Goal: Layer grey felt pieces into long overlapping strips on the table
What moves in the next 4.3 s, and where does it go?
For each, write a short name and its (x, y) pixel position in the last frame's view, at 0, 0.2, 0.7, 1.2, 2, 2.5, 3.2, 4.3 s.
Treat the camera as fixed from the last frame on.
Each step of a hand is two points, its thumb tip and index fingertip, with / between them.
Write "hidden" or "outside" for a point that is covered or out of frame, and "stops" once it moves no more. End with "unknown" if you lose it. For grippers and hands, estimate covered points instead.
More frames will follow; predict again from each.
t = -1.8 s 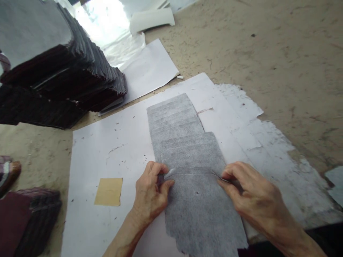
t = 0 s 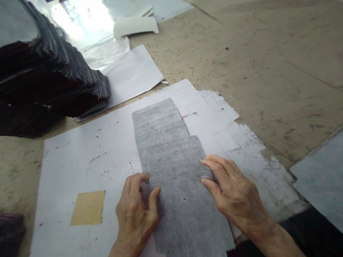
left hand: (154, 186)/(150, 180) (154, 186)/(153, 169) (156, 187)/(149, 194) (155, 186)/(149, 197) (155, 186)/(148, 198) (156, 186)/(149, 199) (153, 184)/(152, 165) (153, 181)/(149, 195)
right hand: (208, 175)/(205, 165) (206, 173)/(201, 163) (207, 173)/(204, 164) (208, 176)/(216, 184) (205, 174)/(217, 185) (206, 176)/(221, 187) (207, 171)/(199, 156) (208, 171)/(214, 182)

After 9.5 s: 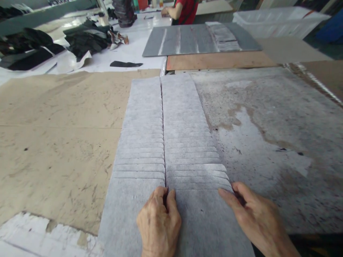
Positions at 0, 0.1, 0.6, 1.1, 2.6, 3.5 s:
left hand: (169, 191)/(170, 196) (168, 191)/(169, 197) (168, 191)/(170, 197) (168, 192)/(168, 198) (169, 193)/(169, 197) (167, 193)/(162, 186)
right hand: (221, 187)/(229, 198) (221, 187)/(230, 198) (220, 188)/(230, 200) (222, 187)/(230, 200) (224, 186)/(230, 194) (217, 190)/(218, 176)

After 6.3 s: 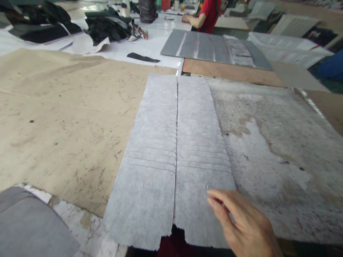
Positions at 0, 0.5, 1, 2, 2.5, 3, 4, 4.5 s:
bunch of grey felt pieces: (204, 204) (204, 204) (204, 204) (209, 201) (210, 200) stops
right hand: (216, 203)/(210, 199) (220, 180)/(220, 168) (216, 177)/(218, 165) (231, 175)/(240, 189) (230, 175)/(239, 188) (231, 179)/(236, 170) (228, 175)/(231, 186) (226, 174)/(244, 191)

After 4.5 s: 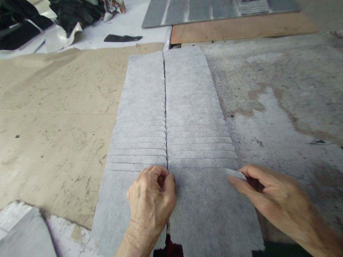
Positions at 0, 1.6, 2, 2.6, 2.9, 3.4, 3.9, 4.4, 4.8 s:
bunch of grey felt pieces: (211, 207) (203, 203) stops
left hand: (167, 175)/(168, 182) (146, 181)/(142, 182) (152, 212)/(150, 192) (154, 213)/(152, 191) (154, 212)/(151, 191) (155, 213)/(151, 190) (155, 209)/(150, 188) (154, 208)/(150, 188) (154, 206)/(150, 186)

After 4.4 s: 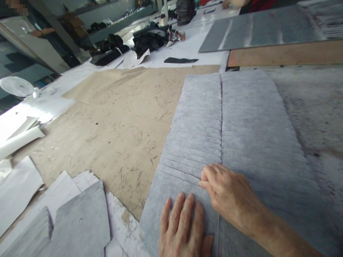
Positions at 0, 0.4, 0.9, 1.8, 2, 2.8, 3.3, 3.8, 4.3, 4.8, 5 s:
bunch of grey felt pieces: (257, 239) (257, 239) (257, 239) (257, 239) (257, 239) (257, 239) outside outside outside outside outside
left hand: (210, 232)/(202, 206) (209, 230)/(202, 205) (203, 233)/(203, 207) (204, 229)/(204, 206) (213, 232)/(217, 214) (248, 237)/(249, 221) (257, 242)/(250, 217) (265, 252)/(262, 224) (261, 249)/(261, 223) (262, 249)/(262, 225) (265, 249)/(261, 223)
right hand: (206, 177)/(206, 185) (207, 177)/(205, 185) (228, 180)/(225, 183) (291, 248)/(257, 220) (296, 252)/(259, 222) (291, 223)/(301, 228) (292, 214)/(297, 228) (293, 213)/(300, 231) (320, 226)/(326, 236) (335, 230)/(339, 235) (322, 226)/(319, 209)

